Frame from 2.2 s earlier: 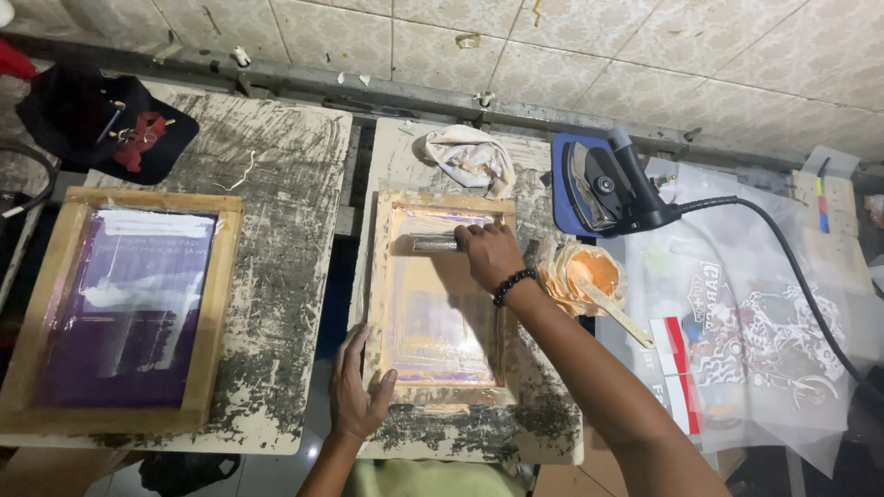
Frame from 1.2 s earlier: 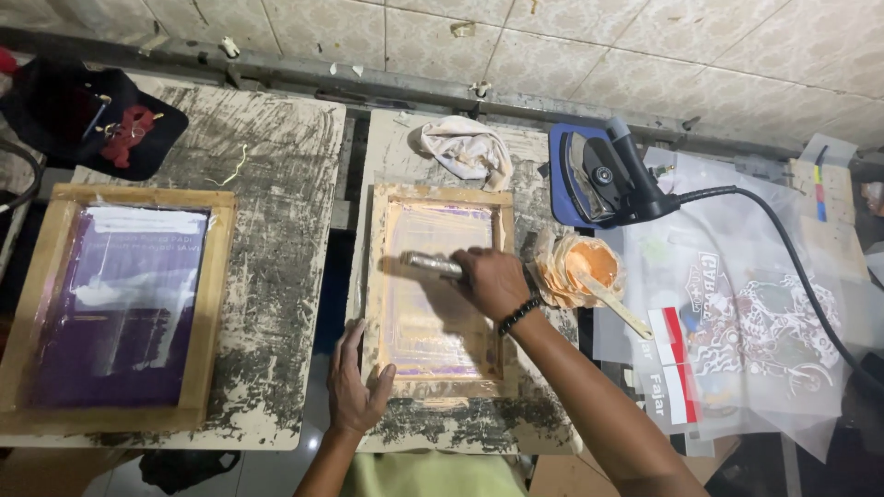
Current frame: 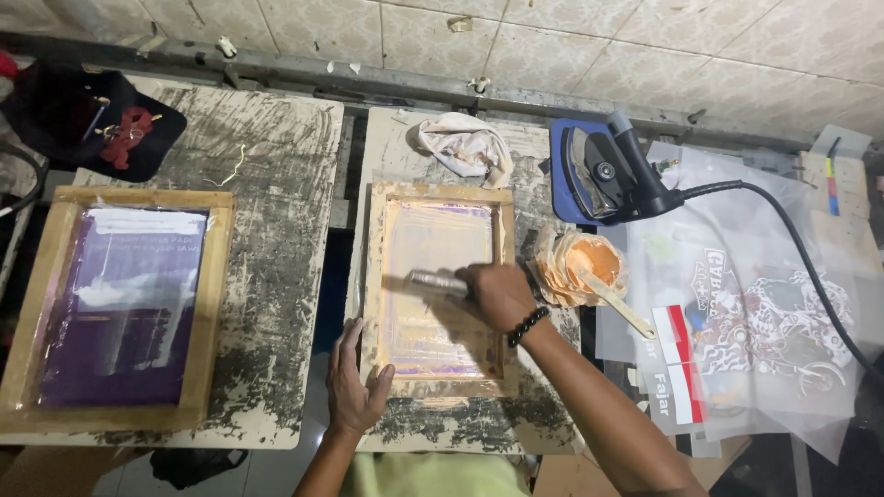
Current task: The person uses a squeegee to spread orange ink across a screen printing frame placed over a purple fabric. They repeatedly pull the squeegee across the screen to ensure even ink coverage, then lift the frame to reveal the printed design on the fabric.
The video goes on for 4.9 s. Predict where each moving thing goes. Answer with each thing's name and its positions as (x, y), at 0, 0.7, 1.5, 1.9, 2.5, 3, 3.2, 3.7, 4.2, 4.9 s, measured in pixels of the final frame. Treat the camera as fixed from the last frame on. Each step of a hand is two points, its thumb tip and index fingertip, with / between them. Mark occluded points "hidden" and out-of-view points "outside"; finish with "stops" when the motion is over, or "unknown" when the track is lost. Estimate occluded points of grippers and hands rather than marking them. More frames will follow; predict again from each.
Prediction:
metal-handled squeegee: (453, 284) (444, 228) (444, 255) (447, 227) (446, 291) (447, 275) (445, 229) (438, 315) (442, 316) (444, 270)
right hand: (450, 285)/(458, 285) (445, 227)/(448, 225) (445, 264)/(444, 245) (452, 230)/(454, 232) (454, 280)/(455, 288) (452, 271)/(450, 266) (443, 234)/(449, 226) (443, 316)/(445, 311) (457, 327)/(456, 313) (449, 282)/(447, 256)

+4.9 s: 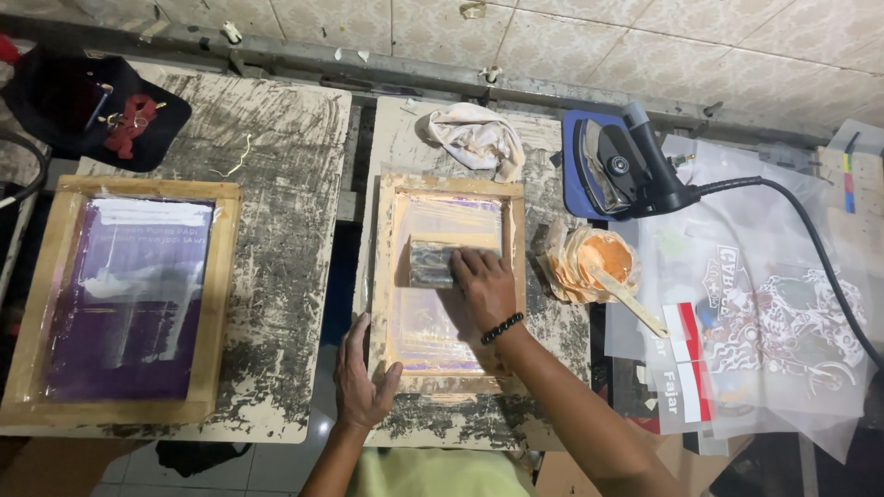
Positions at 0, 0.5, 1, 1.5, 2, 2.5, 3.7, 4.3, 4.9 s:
metal-handled squeegee: (452, 265) (450, 230) (462, 294) (458, 275) (456, 244) (457, 257) (457, 299) (462, 253) (450, 324)
right hand: (457, 278)/(455, 251) (454, 229)/(451, 219) (463, 288)/(465, 287) (467, 271)/(461, 264) (466, 240)/(467, 244) (460, 257)/(459, 243) (462, 290)/(462, 296) (468, 244)/(465, 248) (456, 319)/(458, 320)

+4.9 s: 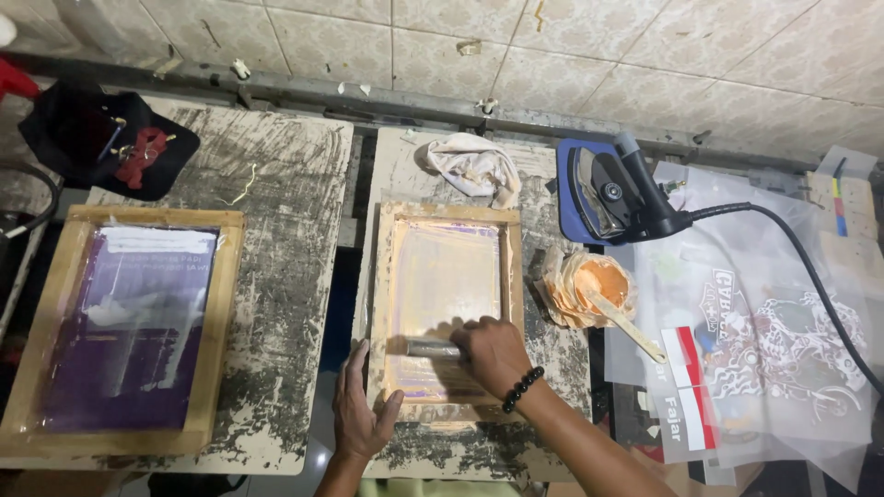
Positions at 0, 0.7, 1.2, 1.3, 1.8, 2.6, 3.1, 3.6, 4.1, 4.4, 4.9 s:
metal-handled squeegee: (450, 349) (463, 281) (449, 314) (446, 356) (451, 298) (447, 342) (451, 285) (456, 251) (451, 355) (453, 273) (459, 248)
right hand: (456, 344)/(458, 345) (473, 276)/(470, 277) (454, 323)/(456, 312) (455, 353)/(453, 354) (457, 315)/(453, 285) (454, 342)/(456, 334) (455, 296)/(453, 273) (460, 247)/(464, 251) (457, 353)/(461, 354) (454, 272)/(454, 263) (467, 248)/(467, 250)

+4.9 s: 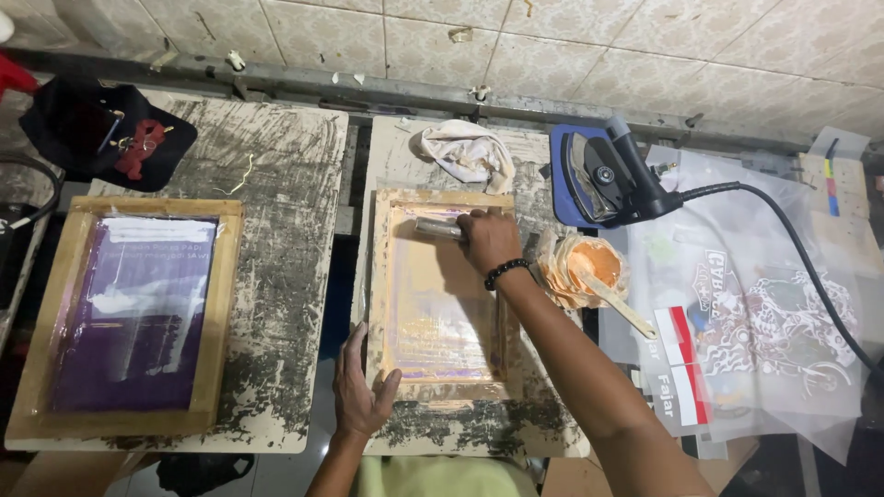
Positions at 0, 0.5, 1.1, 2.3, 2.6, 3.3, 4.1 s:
metal-handled squeegee: (454, 231) (447, 331) (450, 291) (449, 297) (451, 221) (441, 345) (453, 331)
right hand: (462, 230)/(462, 232) (457, 327)/(456, 330) (459, 288)/(456, 281) (450, 294)/(451, 288) (459, 220)/(459, 225) (441, 356)/(446, 339) (453, 345)/(447, 327)

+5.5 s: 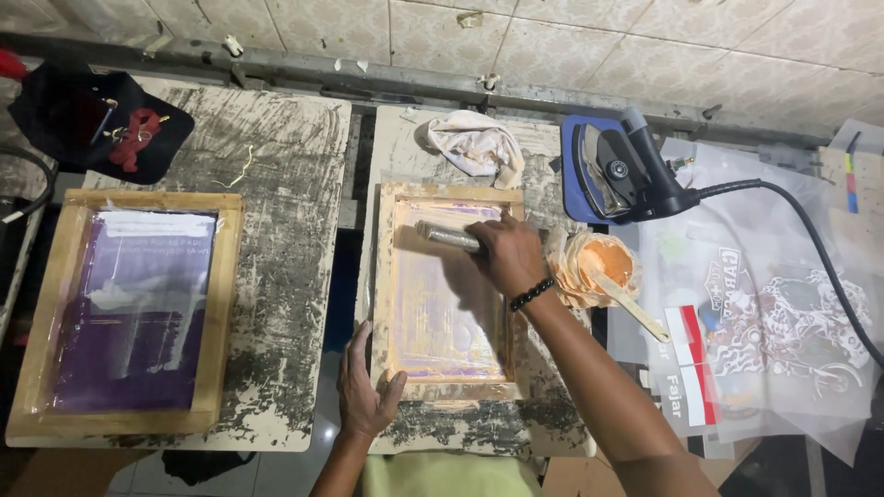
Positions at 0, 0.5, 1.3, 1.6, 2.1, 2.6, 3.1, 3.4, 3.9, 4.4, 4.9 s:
metal-handled squeegee: (463, 242) (459, 265) (495, 284) (494, 285) (497, 292) (497, 292) (513, 278) (514, 260) (507, 264) stops
wooden screen frame with orange ink: (450, 290) (450, 290) (450, 290) (450, 290) (450, 290) (448, 296) (458, 289) (461, 273) (456, 276) stops
left hand: (400, 371)/(366, 325) (400, 371)/(367, 326) (399, 372)/(366, 326) (398, 373)/(367, 327) (383, 395)/(346, 352) (369, 396)/(348, 358) (341, 377)/(322, 327) (347, 373)/(322, 319) (428, 383)/(402, 365) (446, 384)/(396, 380) (452, 389)/(427, 348)
right hand: (478, 238)/(468, 230) (471, 265)/(460, 248) (495, 283)/(517, 270) (487, 283)/(528, 269) (546, 348)/(534, 351) (527, 373)/(525, 363) (556, 349)/(547, 362) (567, 328)/(558, 331) (559, 333)/(556, 324) stops

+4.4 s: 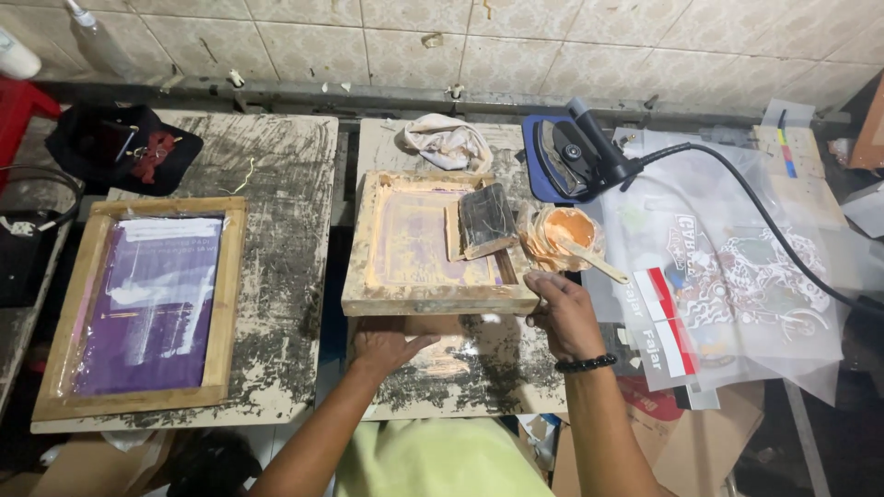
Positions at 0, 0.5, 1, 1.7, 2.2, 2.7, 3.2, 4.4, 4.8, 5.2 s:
wooden screen frame with orange ink: (438, 240) (436, 244) (438, 243) (439, 247) (442, 252) (440, 260) (438, 259) (433, 242) stops
left hand: (437, 340)/(393, 350) (447, 358)/(422, 329) (459, 357)/(442, 331) (440, 352)/(434, 323) (401, 284)/(408, 243) (414, 248)/(427, 228) (389, 244)/(430, 231) (461, 341)/(425, 327) (465, 348)/(439, 325) (471, 347)/(450, 321)
right hand: (530, 277)/(527, 276) (528, 281)/(527, 280) (528, 281)/(527, 280) (529, 281)/(527, 280) (525, 295)/(524, 293) (519, 309)/(522, 304) (520, 311)/(521, 300) (518, 281)/(521, 279) stops

